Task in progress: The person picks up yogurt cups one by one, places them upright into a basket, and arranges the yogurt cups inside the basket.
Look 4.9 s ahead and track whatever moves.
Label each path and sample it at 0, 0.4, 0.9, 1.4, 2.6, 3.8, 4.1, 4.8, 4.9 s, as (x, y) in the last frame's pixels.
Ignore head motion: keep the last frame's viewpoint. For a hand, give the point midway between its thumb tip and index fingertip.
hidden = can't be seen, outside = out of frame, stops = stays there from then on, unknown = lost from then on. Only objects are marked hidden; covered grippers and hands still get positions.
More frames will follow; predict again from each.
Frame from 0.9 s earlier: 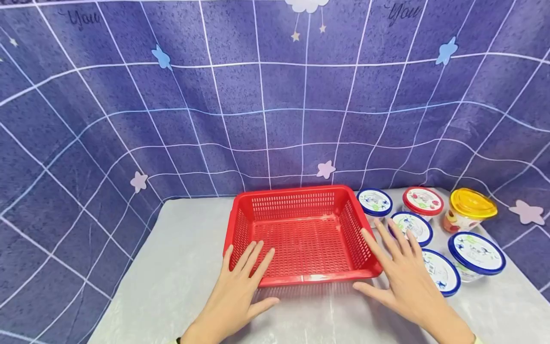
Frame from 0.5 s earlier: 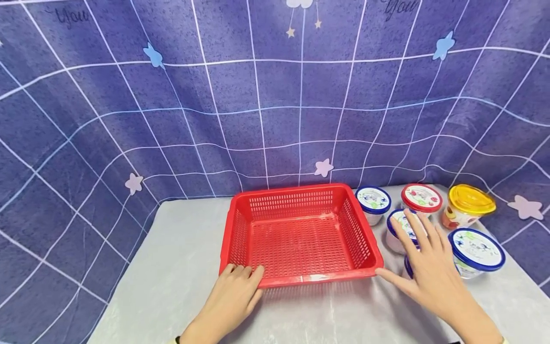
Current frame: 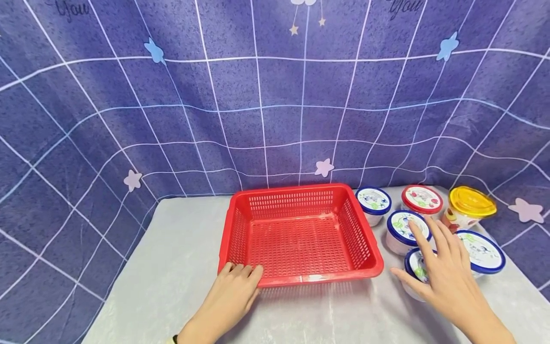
yogurt cup with blue-rimmed lid: (422, 271) (422, 271) (422, 271) (418, 271) (402, 256) (371, 222) (361, 217) (341, 207) (340, 207)
right hand: (396, 248) (396, 252) (399, 257) (401, 259) (386, 247) (364, 216) (356, 210) (337, 203) (336, 203)

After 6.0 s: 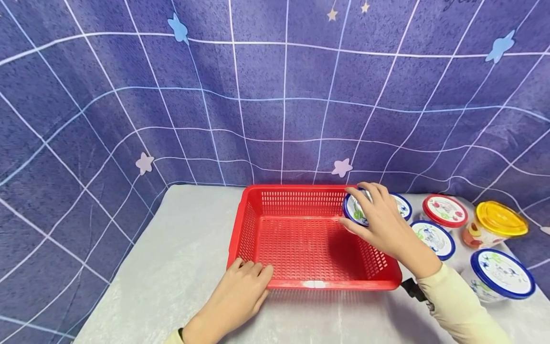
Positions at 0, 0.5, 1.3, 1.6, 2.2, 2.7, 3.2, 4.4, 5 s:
yogurt cup with blue-rimmed lid: (360, 213) (354, 213) (349, 214) (347, 215) (345, 215) (343, 217) stops
right hand: (337, 206) (332, 208) (329, 209) (327, 210) (324, 211) (323, 212) (323, 213) (338, 213) (368, 216)

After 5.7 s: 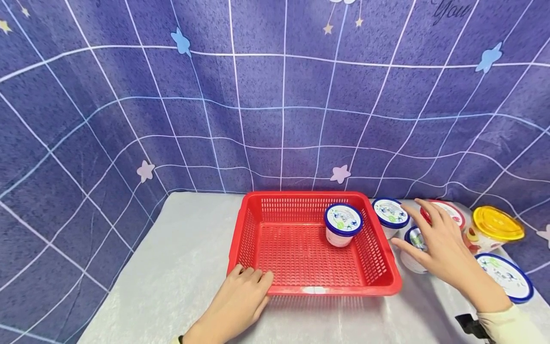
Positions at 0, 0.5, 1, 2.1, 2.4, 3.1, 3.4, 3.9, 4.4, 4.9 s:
yogurt cup with blue-rimmed lid: (498, 281) (498, 281) (498, 281) (498, 281) (498, 281) (492, 280) (491, 280) (492, 280) (491, 270) (488, 262)
right hand: (392, 227) (411, 230) (426, 234) (455, 249) (457, 255) (463, 260) (461, 262) (462, 260) (457, 253) (454, 243)

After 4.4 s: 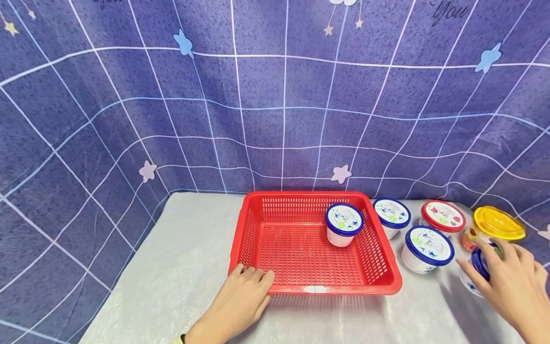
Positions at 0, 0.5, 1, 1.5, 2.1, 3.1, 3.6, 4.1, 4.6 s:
yogurt cup with blue-rimmed lid: (491, 269) (488, 260) (474, 246) (448, 239) (416, 237) (375, 242) (367, 247) (362, 255) (357, 259)
right hand: (458, 253) (455, 242) (442, 231) (413, 228) (381, 227) (342, 234) (333, 243) (335, 244) (328, 249)

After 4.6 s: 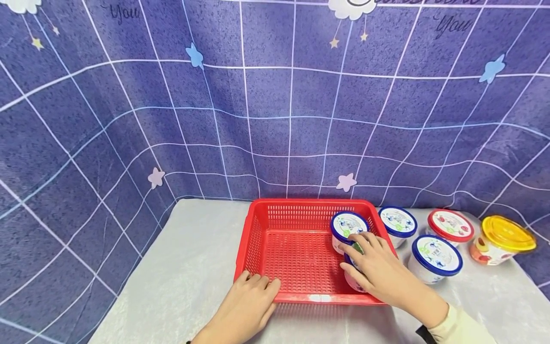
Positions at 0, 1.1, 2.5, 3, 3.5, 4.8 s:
right hand: (333, 256) (327, 257) (356, 252) (372, 249) (385, 246) (407, 240)

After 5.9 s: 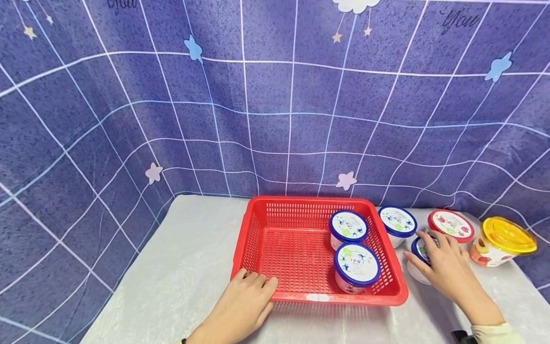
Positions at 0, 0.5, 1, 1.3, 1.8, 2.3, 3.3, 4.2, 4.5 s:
yogurt cup with blue-rimmed lid: (431, 259) (431, 260) (431, 259) (431, 257) (432, 253) (430, 250) (425, 234) (409, 218) (401, 214)
right hand: (405, 245) (406, 246) (405, 244) (406, 243) (408, 241) (407, 240) (403, 223) (387, 210) (379, 207)

